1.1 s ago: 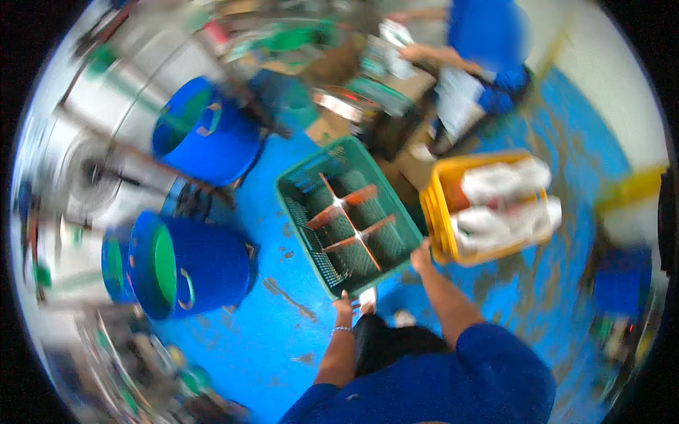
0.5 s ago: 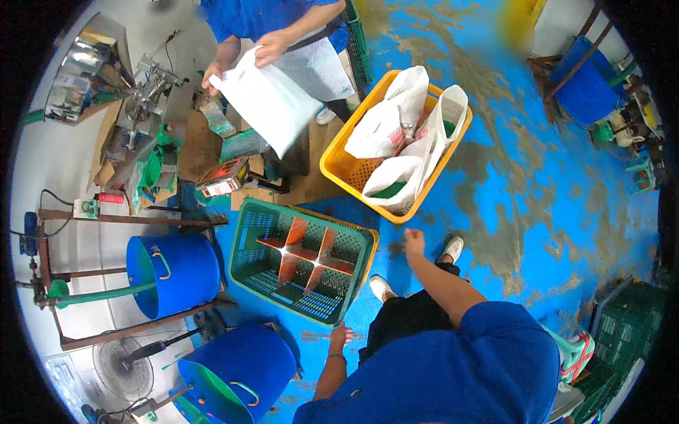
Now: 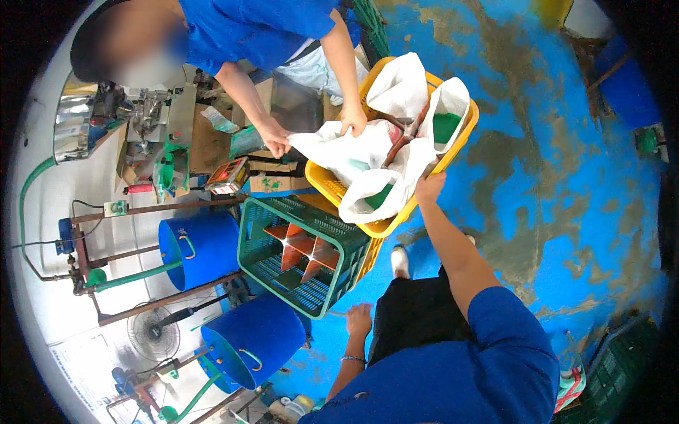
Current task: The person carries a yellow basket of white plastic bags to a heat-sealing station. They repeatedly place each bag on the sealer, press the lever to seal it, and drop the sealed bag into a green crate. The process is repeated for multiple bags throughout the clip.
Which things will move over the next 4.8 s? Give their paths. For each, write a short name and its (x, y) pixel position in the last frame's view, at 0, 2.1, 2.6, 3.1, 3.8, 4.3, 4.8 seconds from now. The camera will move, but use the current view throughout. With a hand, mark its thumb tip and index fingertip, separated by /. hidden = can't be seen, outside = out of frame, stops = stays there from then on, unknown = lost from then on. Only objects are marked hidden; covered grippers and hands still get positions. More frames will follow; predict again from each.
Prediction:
yellow plastic basket: (390, 148) (646, 256) hidden hidden hidden hidden hidden
white bag with red print: (446, 117) (653, 283) hidden hidden hidden hidden hidden
left hand: (372, 311)/(370, 306) (649, 219)/(647, 210) unknown
right hand: (425, 172)/(440, 169) (629, 296)/(620, 301) unknown

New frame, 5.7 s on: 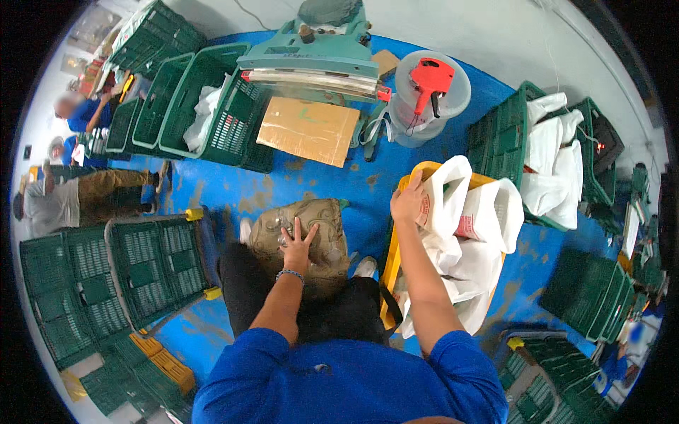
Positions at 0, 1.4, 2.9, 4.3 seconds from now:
yellow plastic basket: (448, 246) (449, 230) (435, 263) (435, 263)
white bag with red print: (443, 196) (446, 227) (442, 221) (279, 125)
white bag with red print: (491, 214) (497, 227) (484, 235) (484, 235)
left hand: (302, 252)/(315, 226) (296, 204)/(301, 200) (397, 179)/(403, 184) (230, 114)/(232, 100)
right hand: (400, 192)/(418, 176) (406, 205)/(415, 209) (503, 285)/(497, 272) (340, 121)/(357, 103)

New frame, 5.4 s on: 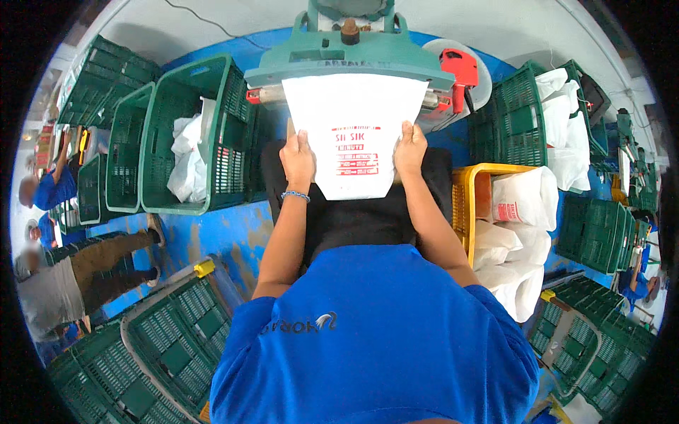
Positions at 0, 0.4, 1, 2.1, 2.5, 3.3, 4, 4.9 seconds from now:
white bag with red print: (354, 136) (357, 123) (357, 139) (359, 129) (359, 135) (342, 127) (344, 112) (344, 112)
red label gun: (458, 72) (458, 72) (458, 72) (458, 72) (461, 78) (431, 155) (359, 151) (355, 150)
left hand: (302, 133)/(303, 137) (288, 96)/(293, 96) (296, 99)/(296, 102) (294, 118)/(289, 119) (295, 121)/(292, 124) (378, 144)/(387, 140) (325, 107)/(363, 107) (321, 113)/(363, 115)
right hand: (405, 124)/(402, 134) (423, 96)/(416, 98) (417, 101)/(415, 102) (473, 96)/(474, 101) (456, 105)/(470, 104) (404, 207)/(411, 192) (379, 123)/(376, 112) (387, 113)/(377, 112)

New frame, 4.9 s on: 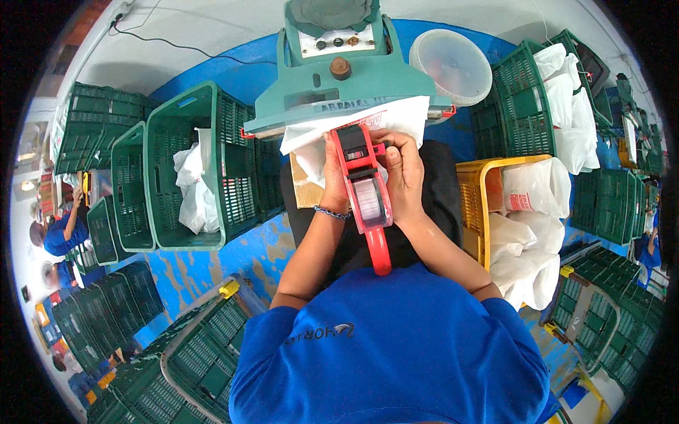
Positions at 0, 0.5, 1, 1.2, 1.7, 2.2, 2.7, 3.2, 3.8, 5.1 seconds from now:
white bag with red print: (345, 136) (345, 136) (345, 136) (345, 136) (345, 136) (345, 136) (359, 139) (361, 147) (363, 158) (350, 144)
red label gun: (363, 182) (363, 183) (360, 183) (360, 183) (360, 183) (408, 177) (395, 200) (504, 102) (457, 61) (457, 61)
left hand: (322, 140)/(365, 135) (321, 140)/(361, 134) (321, 139)/(362, 134) (319, 141)/(362, 136) (323, 143)/(359, 139) (344, 143)/(368, 125) (364, 171)/(347, 123) (374, 188)/(379, 163) (330, 190)/(290, 169) (328, 186)/(309, 168)
right hand: (392, 145)/(381, 141) (394, 146)/(383, 144) (394, 148)/(383, 143) (392, 149)/(382, 139) (380, 171)/(375, 146) (397, 230)/(391, 209) (432, 226)/(434, 205) (493, 138)/(499, 128) (466, 125)/(474, 115) (423, 103)/(414, 91)

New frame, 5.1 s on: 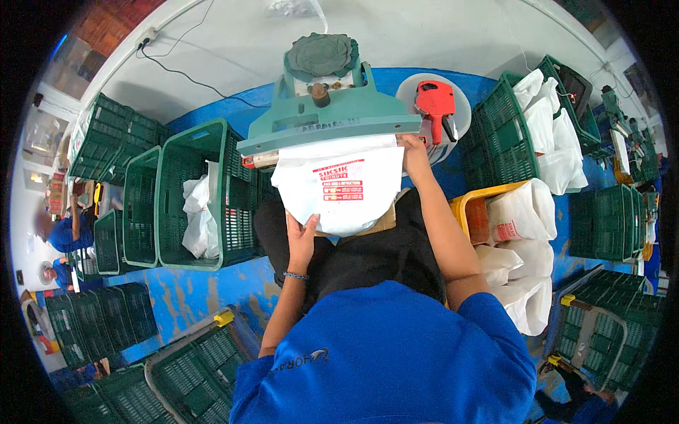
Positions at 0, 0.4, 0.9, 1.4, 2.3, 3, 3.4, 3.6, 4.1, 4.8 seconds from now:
white bag with red print: (339, 182) (348, 188) (289, 199) (203, 211) stops
white bag with red print: (522, 212) (522, 212) (522, 212) (525, 212) (397, 162) (309, 185) (318, 167) (311, 152) (341, 180) (338, 196)
left hand: (316, 216)/(301, 200) (285, 197)/(289, 186) (205, 215)/(207, 211) (127, 175)/(123, 166) (357, 132)/(355, 115) (231, 180)/(233, 162) (242, 178)/(248, 172) (235, 164)/(236, 157) (287, 182)/(291, 181) (278, 180)/(277, 182)
right hand: (400, 140)/(392, 131) (403, 152)/(390, 157) (402, 178)/(394, 168) (521, 192)/(529, 193) (515, 154)/(515, 145) (375, 160)/(372, 153) (390, 162)/(389, 150) (410, 134)/(403, 124) (389, 167)/(387, 169) (381, 161)/(379, 166)

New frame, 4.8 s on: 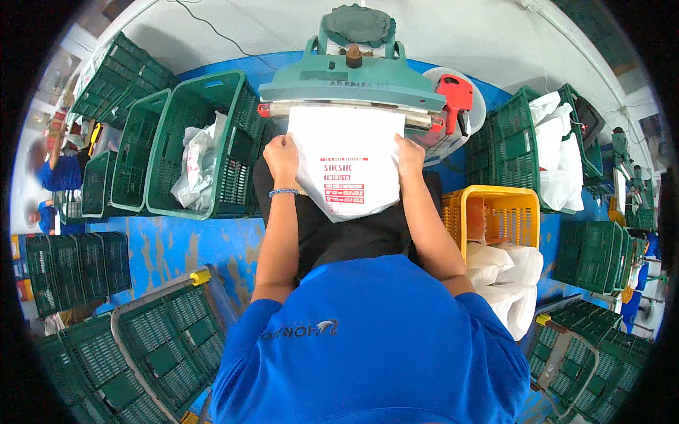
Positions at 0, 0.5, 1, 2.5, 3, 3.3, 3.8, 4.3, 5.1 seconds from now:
white bag with red print: (346, 161) (347, 154) (346, 132) (344, 117) (332, 112) (328, 113) (352, 149) stops
red label gun: (454, 96) (454, 96) (454, 96) (428, 206) (464, 105) (455, 95) stops
left hand: (289, 134)/(287, 137) (292, 118)/(291, 125) (297, 153)/(299, 151) (296, 120)/(300, 119) (312, 138)/(314, 139) (316, 134)/(319, 135) (345, 207)/(320, 172) (343, 201)/(329, 181) (346, 203)/(315, 170)
right hand: (394, 136)/(392, 141) (406, 122)/(401, 127) (412, 161)/(408, 164) (433, 239)/(442, 229) (452, 125)/(473, 128) (448, 156)/(451, 153) (374, 192)/(381, 174) (368, 194)/(379, 171) (369, 190)/(378, 172)

